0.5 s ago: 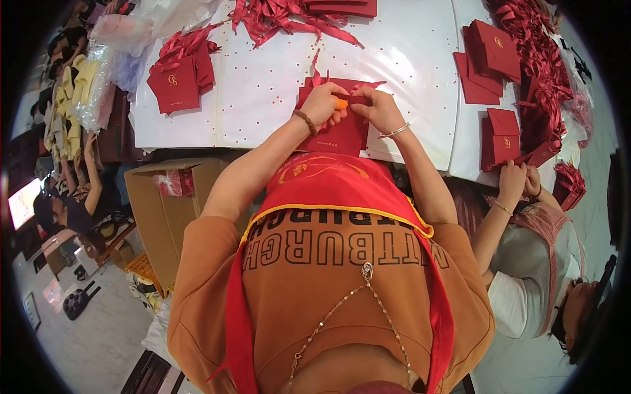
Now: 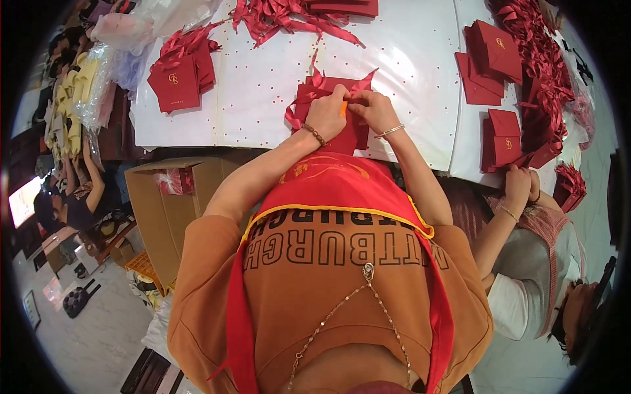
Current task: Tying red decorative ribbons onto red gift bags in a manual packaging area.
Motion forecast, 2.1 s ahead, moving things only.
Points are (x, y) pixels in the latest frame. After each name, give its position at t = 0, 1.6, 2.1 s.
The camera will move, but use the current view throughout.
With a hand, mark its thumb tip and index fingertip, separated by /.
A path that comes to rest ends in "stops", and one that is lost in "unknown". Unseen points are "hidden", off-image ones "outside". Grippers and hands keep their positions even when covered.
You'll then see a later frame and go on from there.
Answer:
orange threading tool: (343, 107) (328, 97) (313, 62)
red satin ribbon: (301, 106) (304, 122) (306, 123)
left hand: (341, 104)/(345, 94) (330, 101)/(326, 103) (322, 65)/(320, 69)
right hand: (351, 106)/(351, 99) (337, 110)/(337, 103) (338, 111)/(339, 103)

